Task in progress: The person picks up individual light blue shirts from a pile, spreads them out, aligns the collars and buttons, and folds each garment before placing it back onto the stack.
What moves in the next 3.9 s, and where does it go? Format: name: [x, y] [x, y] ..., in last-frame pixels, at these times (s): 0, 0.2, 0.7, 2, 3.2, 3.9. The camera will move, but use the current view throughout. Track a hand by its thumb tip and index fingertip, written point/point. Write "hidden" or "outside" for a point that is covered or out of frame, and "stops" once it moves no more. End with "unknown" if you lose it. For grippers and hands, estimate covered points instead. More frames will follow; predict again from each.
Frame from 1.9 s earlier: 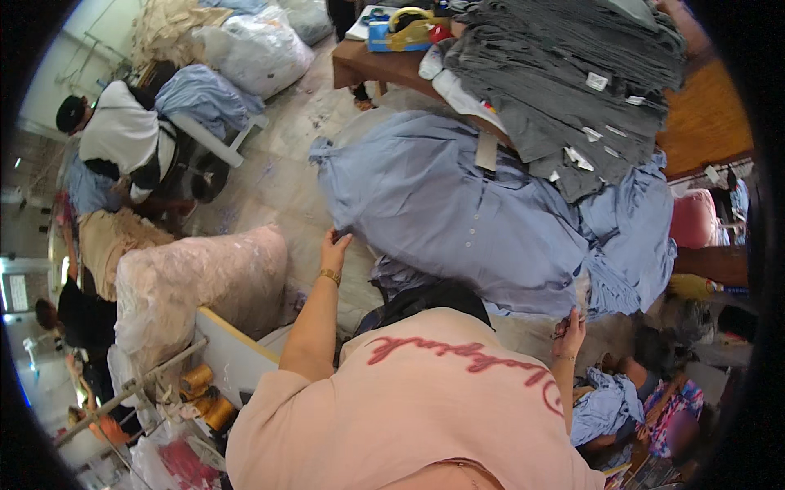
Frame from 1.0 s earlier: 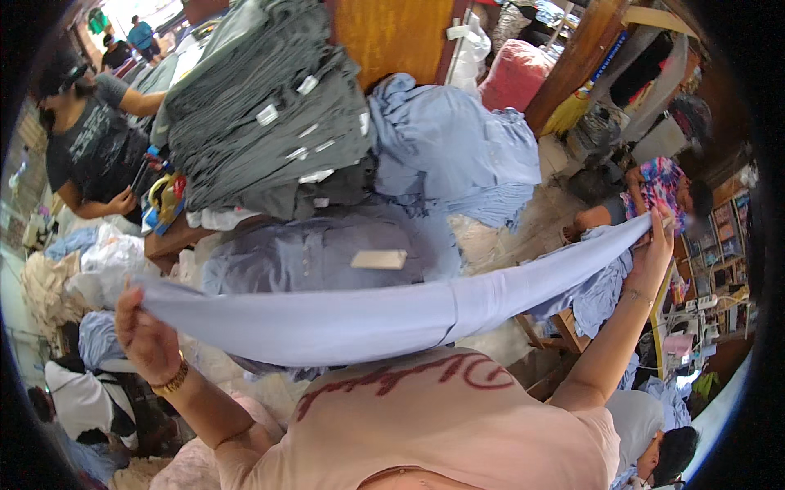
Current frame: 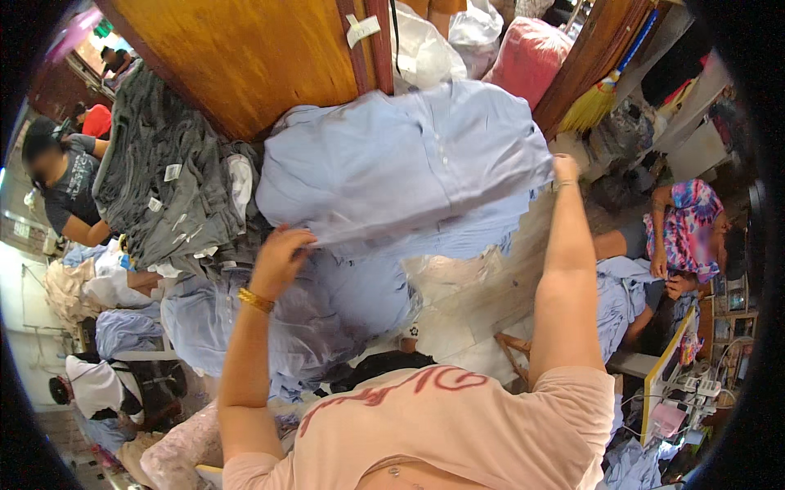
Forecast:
light blue shirt: [411, 165] [399, 179] [392, 181] [383, 200] stops
light blue shirt: [276, 328] [276, 328] [276, 328] [230, 336] [167, 326] [245, 335]
thread snips: hidden hidden hidden [346, 377] [295, 224] [394, 342]
left hand: [310, 245]/[316, 235] [341, 244]/[341, 225] [296, 209]/[278, 192] [175, 343]/[188, 345] [64, 301]/[70, 291] [193, 377]/[190, 373]
right hand: [571, 156]/[569, 154] [468, 165]/[464, 158] [453, 217]/[448, 209] [339, 346]/[341, 352] [250, 171]/[264, 180] [381, 345]/[382, 337]

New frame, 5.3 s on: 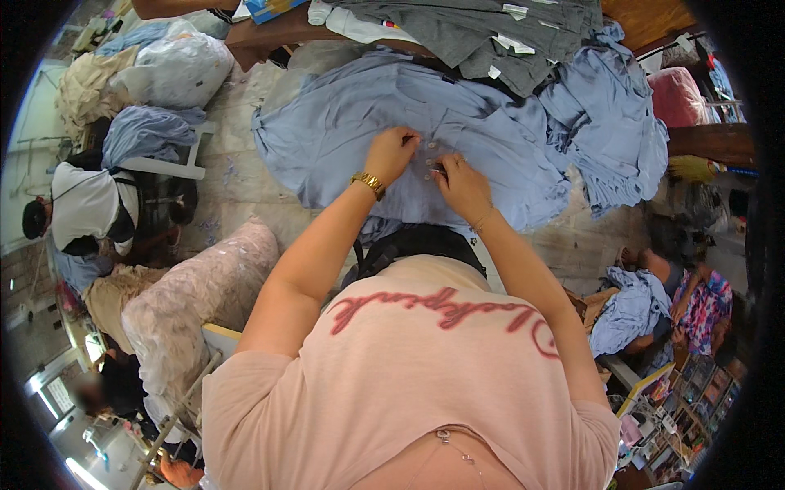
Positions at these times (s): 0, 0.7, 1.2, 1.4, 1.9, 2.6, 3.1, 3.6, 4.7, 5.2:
light blue shirt: [417, 153] [417, 150] [417, 149] [415, 148] [414, 145] [409, 149] [398, 139] [404, 143] [431, 145] [428, 146]
thread snips: [438, 168] [453, 154] [449, 164] [442, 151] [476, 122] [427, 147] [449, 143] [433, 138] [452, 129] [454, 139]
left hand: [419, 138]/[414, 139] [431, 125]/[425, 124] [427, 130]/[420, 133] [430, 129]/[423, 131] [345, 63]/[336, 56] [399, 110]/[395, 110] [412, 140]/[418, 142] [400, 124]/[405, 124] [421, 124]/[422, 124] [418, 130]/[426, 130]
right hand: [437, 173]/[442, 166] [448, 158]/[454, 149] [445, 169]/[449, 160] [444, 155]/[449, 147] [473, 126]/[475, 122] [427, 147]/[424, 140] [438, 146]/[444, 140] [435, 143]/[442, 138] [453, 135]/[446, 127] [450, 140]/[450, 137]

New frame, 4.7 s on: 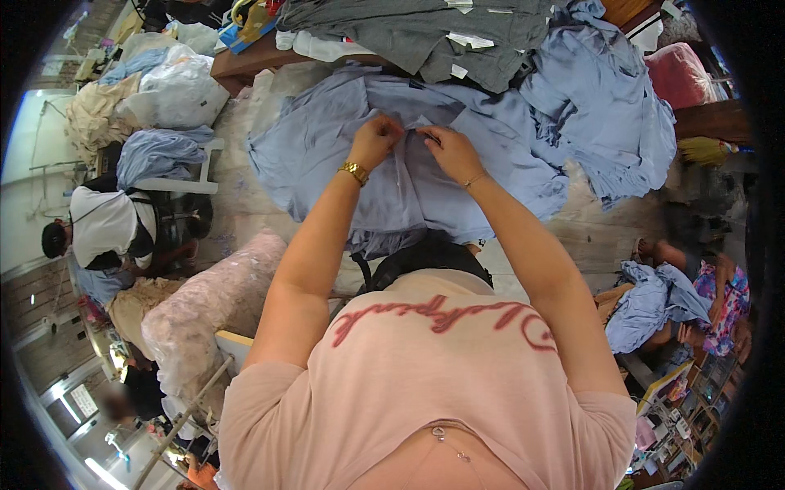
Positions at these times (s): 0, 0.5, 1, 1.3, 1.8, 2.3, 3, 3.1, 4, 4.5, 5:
light blue shirt: [411, 153] [407, 155] [405, 158] [403, 156] [398, 157] [392, 157] [392, 165] [392, 167] [409, 160] [433, 152] [714, 109]
thread snips: [428, 136] [431, 145] [432, 145] [429, 133] [417, 146] [453, 122] [465, 208] [463, 210] [502, 240] [627, 226] hidden
left hand: [397, 134]/[399, 133] [395, 140]/[404, 139] [401, 150]/[410, 144] [406, 144]/[403, 143] [405, 136]/[407, 137] [362, 98]/[363, 87] [342, 233]/[350, 227] [332, 228]/[337, 220] [268, 197]/[271, 195] [192, 82]/[201, 77] unknown
right hand: [428, 141]/[423, 133] [426, 147]/[428, 143] [423, 150]/[429, 149] [415, 138]/[421, 137] [416, 152]/[426, 149] [437, 136]/[447, 117] [471, 227]/[452, 209] [469, 228]/[452, 212] [514, 220]/[511, 223] [641, 204]/[636, 210] unknown

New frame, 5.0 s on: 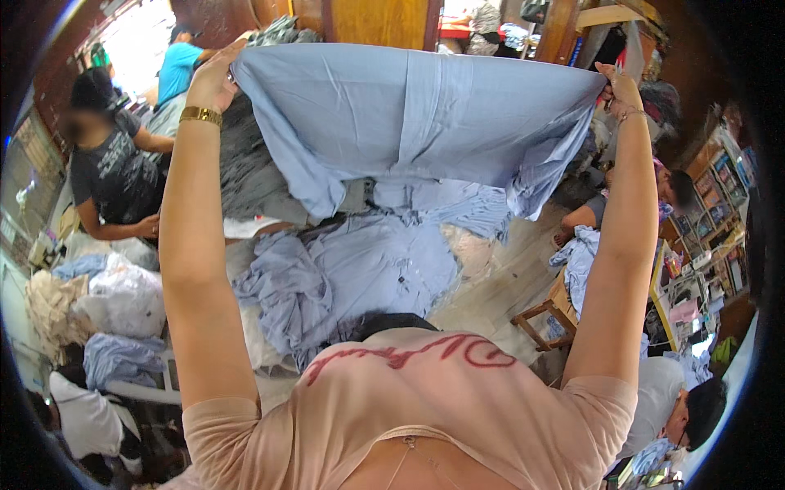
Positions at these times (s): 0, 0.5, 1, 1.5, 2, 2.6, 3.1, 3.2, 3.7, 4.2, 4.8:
light blue shirt: [417, 110] [494, 169] [499, 141] [475, 118] [452, 153] [432, 161] stops
light blue shirt: [331, 276] [331, 276] [331, 276] [331, 276] [331, 276] [331, 276] [319, 255] [304, 268] [257, 234] [296, 206] [312, 272]
thread snips: [610, 88] [667, 189] [597, 124] [550, 134] [485, 181] [491, 221] [404, 285] [399, 289] [438, 194] [486, 91] [488, 119]
left hand: [234, 50]/[239, 41] [312, 151]/[317, 133] [403, 90]/[394, 89] [430, 134]/[428, 128] [400, 138]/[388, 131] [384, 161]/[381, 147] [260, 324]/[259, 322] [290, 304]/[286, 301] [164, 242]/[174, 235] [100, 196]/[103, 184] [180, 292]/[178, 273]
right hand: [600, 60]/[596, 62] [659, 180]/[655, 170] [589, 126]/[584, 121] [539, 138]/[534, 135] [488, 185]/[480, 178] [486, 220]/[480, 218] [390, 272]/[393, 274] [385, 272]/[390, 274] [436, 167]/[440, 176] [472, 60]/[479, 65] [475, 128]/[468, 129]

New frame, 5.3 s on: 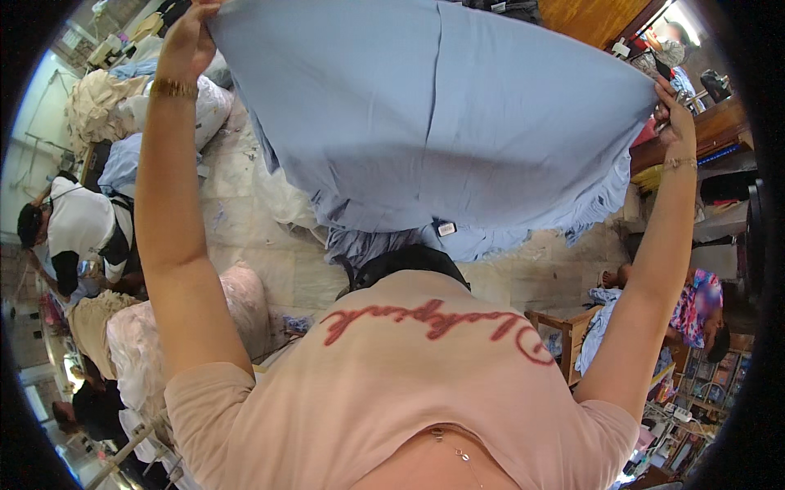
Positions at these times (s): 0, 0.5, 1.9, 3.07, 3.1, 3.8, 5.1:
light blue shirt: [429, 116] [419, 111] [402, 190] [402, 189] [402, 189] [401, 194] [432, 191]
thread snips: [678, 100] [628, 192] [441, 190] [450, 198] [450, 197] [447, 181] [492, 255]
left hand: [203, 11]/outside [227, 128]/[229, 113] [411, 183]/[406, 182] [389, 209]/[396, 198] [384, 207]/[390, 196] [409, 193]/[420, 188] [300, 204]/[292, 211]
right hand: [657, 84]/[654, 75] [609, 191]/[611, 179] [434, 190]/[442, 188] [445, 199]/[450, 189] [447, 198]/[451, 189] [443, 181]/[441, 171] [502, 236]/[500, 239]

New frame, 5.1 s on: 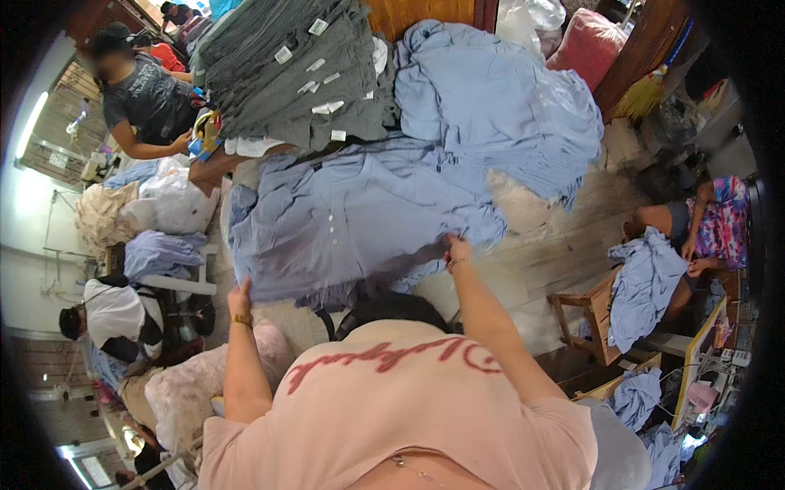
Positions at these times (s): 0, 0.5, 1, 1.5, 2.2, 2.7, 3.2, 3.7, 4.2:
light blue shirt: [356, 220] [401, 106] [548, 85] [563, 93] [507, 74] [506, 90] [511, 76] [508, 67] [509, 77]
thread snips: [448, 255] [642, 115] hidden hidden [610, 108] [558, 82] [486, 58] [537, 72] [529, 86]
left hand: [248, 277]/[249, 283] [142, 70]/[139, 46] [218, 26]/[218, 5] [390, 22]/[381, 25] [456, 88]/[452, 88] [435, 60]/[426, 53] [464, 56]/[459, 47] [506, 79]/[506, 71] [504, 79]/[505, 73]
right hand: [449, 232]/[451, 235] [639, 81]/[638, 86] unknown

